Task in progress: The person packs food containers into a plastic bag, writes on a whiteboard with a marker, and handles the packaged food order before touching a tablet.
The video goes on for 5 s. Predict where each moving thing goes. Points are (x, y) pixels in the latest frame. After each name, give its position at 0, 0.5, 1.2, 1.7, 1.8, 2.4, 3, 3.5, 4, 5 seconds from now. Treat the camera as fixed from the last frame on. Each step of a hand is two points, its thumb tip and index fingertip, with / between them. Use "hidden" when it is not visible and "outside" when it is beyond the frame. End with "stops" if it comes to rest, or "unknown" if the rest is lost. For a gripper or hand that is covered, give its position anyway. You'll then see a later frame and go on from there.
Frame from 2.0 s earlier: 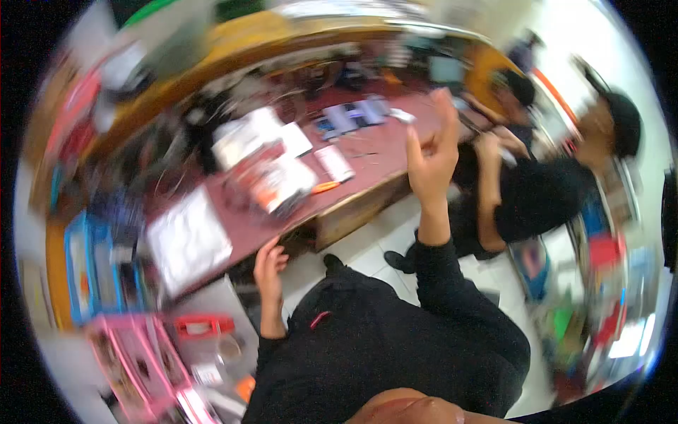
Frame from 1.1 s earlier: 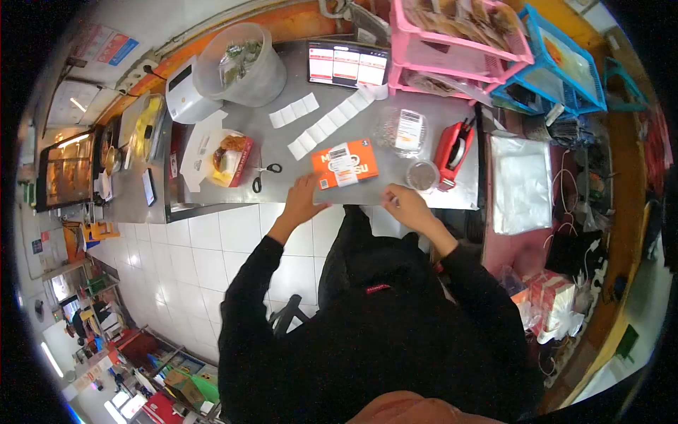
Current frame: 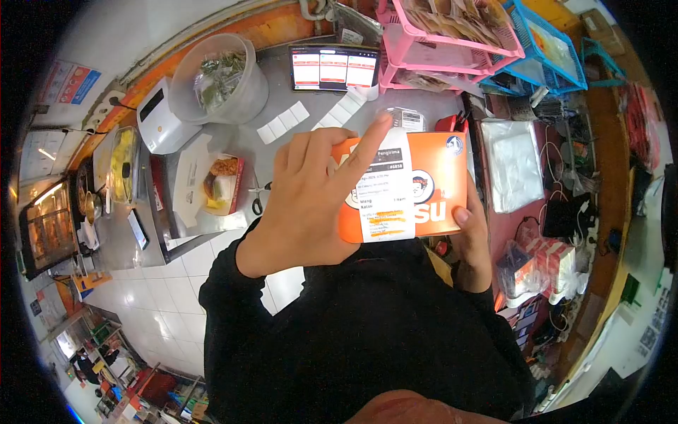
orange food box: (400, 187) (370, 177) (343, 178) stops
clear plastic bag: hidden hidden hidden hidden hidden (521, 179) (521, 254) (542, 258) (477, 206) (467, 220)
left hand: (362, 214)/(384, 123) (339, 199)/(347, 150) (370, 200)/(346, 184) (375, 227)/(362, 211) (362, 228)/(350, 212) (312, 214)/(303, 201) (468, 193)/(494, 197) (469, 204)/(481, 209) (489, 221)/(492, 201) (407, 175)/(436, 159)
right hand: (455, 210)/(449, 159) (512, 171)/(508, 169) (505, 174)/(508, 169) (506, 165)/(507, 165) (505, 164)/(505, 164) (557, 172)/(555, 172) (534, 252)/(538, 245) (565, 278)/(569, 275) (469, 227)/(484, 224) (546, 253)/(550, 231)

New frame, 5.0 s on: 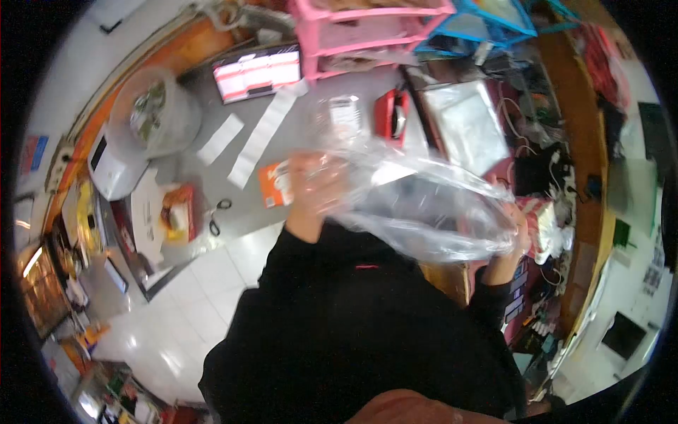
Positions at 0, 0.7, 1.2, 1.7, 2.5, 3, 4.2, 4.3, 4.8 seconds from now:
clear plastic bag: (413, 201) (470, 79) (485, 137) (481, 136) (471, 143) (469, 147) (442, 140) (381, 144) (195, 258)
left hand: (333, 169)/(364, 143) (428, 79)/(431, 52) (468, 133)/(466, 102) (473, 133)/(464, 103) (463, 138)/(450, 112) (461, 142)/(449, 116) (415, 161)/(394, 132) (355, 183)/(318, 154) (220, 302)/(170, 295)
right hand: (518, 218)/(517, 192) (515, 124)/(503, 98) (530, 76)/(530, 77) (532, 75)/(534, 76) (535, 74)/(539, 74) (529, 77)/(531, 77) (548, 64)/(548, 61) (531, 57)/(531, 46) (286, 203)/(261, 166)

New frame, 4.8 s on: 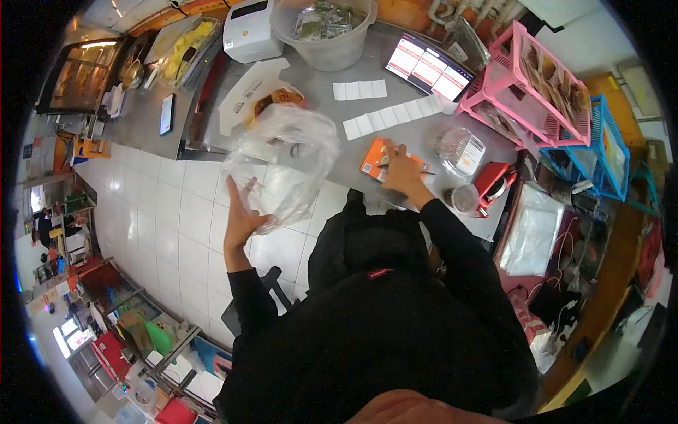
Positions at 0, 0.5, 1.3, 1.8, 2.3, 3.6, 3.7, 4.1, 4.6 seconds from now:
orange food box: (390, 162) (407, 94) (373, 164) (380, 169) (381, 167) (378, 174) stops
clear plastic bag: (282, 164) (382, 173) (384, 188) (380, 187) (374, 191) (372, 182) stops
black plastic spoon: (408, 170) (410, 127) (358, 155) (360, 203) (369, 197) hidden hidden hidden hidden
short strip of white labels: (359, 90) (359, 90) (359, 90) (359, 90) (359, 90) (359, 90) (359, 90) (365, 89) (391, 119)
left hand: (277, 216)/(229, 174) (352, 194)/(336, 146) (346, 205)/(340, 152) (346, 209)/(339, 157) (343, 194)/(341, 150) (306, 137)/(311, 123) (303, 112)/(303, 106) (345, 87)/(338, 84) (363, 117)/(366, 114)
right hand: (385, 185)/(389, 143) (401, 147)/(428, 63) (361, 170)/(357, 148) (370, 212)/(372, 194) (411, 178)/(422, 169) (434, 150)/(442, 133) (420, 123)/(425, 112) (391, 118)/(393, 108) (415, 99)/(417, 90)

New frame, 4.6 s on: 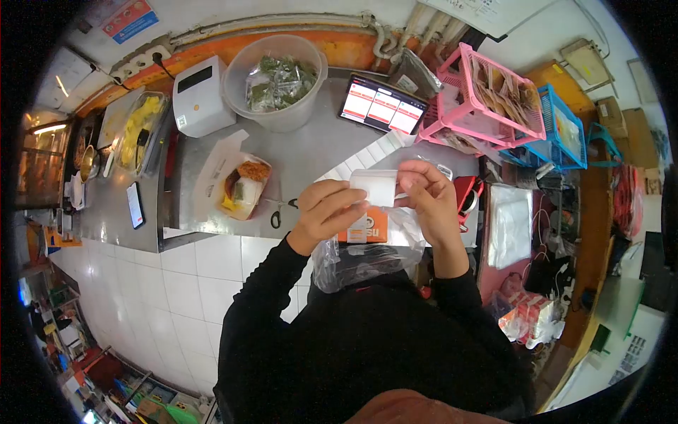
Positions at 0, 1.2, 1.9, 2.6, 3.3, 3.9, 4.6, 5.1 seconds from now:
short strip of white labels: (376, 188) (384, 194) (340, 130) (336, 93) stops
white sticker label: hidden (374, 223) (317, 174) (436, 124) (496, 17) (493, 15) stops
white sticker label: hidden hidden hidden hidden hidden hidden (357, 165) (412, 167)
left hand: (360, 203)/(366, 204) (375, 222)/(374, 214) (301, 180)/(296, 168) (403, 147)/(384, 126) (393, 129)/(375, 112) (377, 137)/(360, 122) (344, 139)/(332, 128) (411, 167)/(406, 161)
right hand: (406, 179)/(403, 167) (390, 206)/(402, 174) (362, 150)/(366, 136) (440, 129)/(438, 127) (497, 20)/(499, 22) (495, 18)/(498, 20) (480, 91)/(474, 64) (446, 183)/(448, 162)

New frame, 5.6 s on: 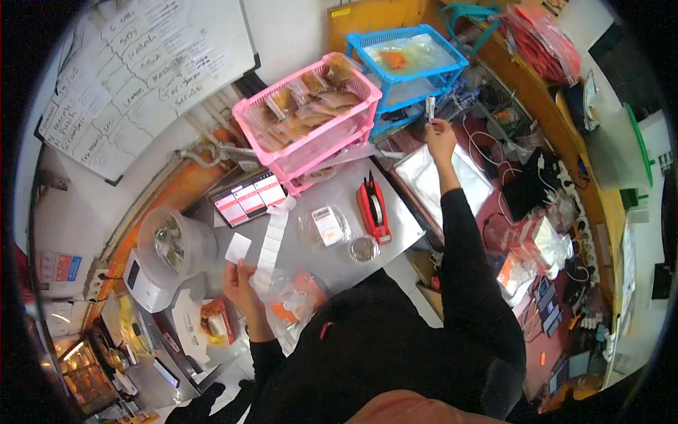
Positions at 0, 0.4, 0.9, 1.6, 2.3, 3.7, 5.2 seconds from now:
white sticker label: (238, 248) (279, 208) (314, 173) (221, 206) (221, 212) (223, 217) (226, 216)
white marker pen: (430, 109) (434, 103) (331, 154) outside outside (236, 55) (234, 68)
black marker cap: hidden hidden (314, 187) (220, 234) (218, 236) (221, 238) (225, 236)
left hand: (241, 262)/(240, 255) (277, 211)/(261, 204) (324, 190)/(318, 181) (210, 228)/(221, 215) (208, 229)/(218, 218) (212, 232)/(224, 226) (215, 230)/(227, 223)
right hand: (425, 125)/(431, 122) (440, 100)/(444, 103) (318, 162)/(322, 165) outside outside (221, 54)/(225, 48) (224, 67)/(229, 61)

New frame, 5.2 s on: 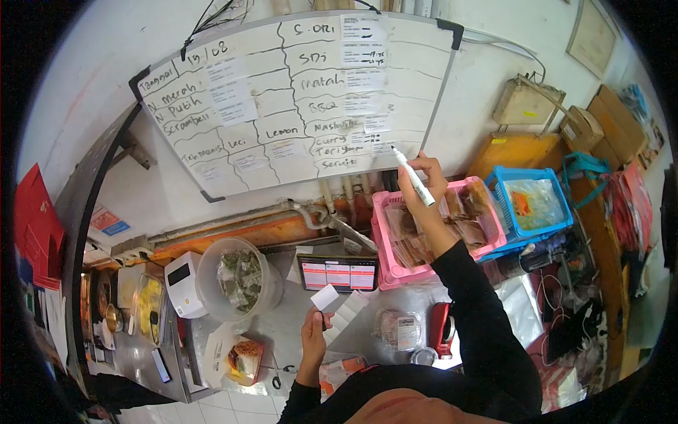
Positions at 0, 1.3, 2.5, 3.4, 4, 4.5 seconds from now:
white sticker label: (324, 297) (321, 298) (320, 298) (308, 300) stops
white marker pen: (413, 177) (407, 153) (407, 157) (436, 127) (425, 56) (418, 59)
black marker cap: (322, 321) hidden hidden (297, 323) (291, 320) (292, 318)
left hand: (316, 312)/(327, 308) (311, 313)/(320, 305) (310, 313)/(319, 306) (303, 316)/(307, 308) (294, 311)/(300, 306) (296, 311)/(302, 305)
right hand: (403, 169)/(410, 165) (396, 142)/(402, 136) (399, 145)/(405, 142) (412, 109)/(420, 92) (403, 39)/(415, 30) (396, 39)/(406, 37)

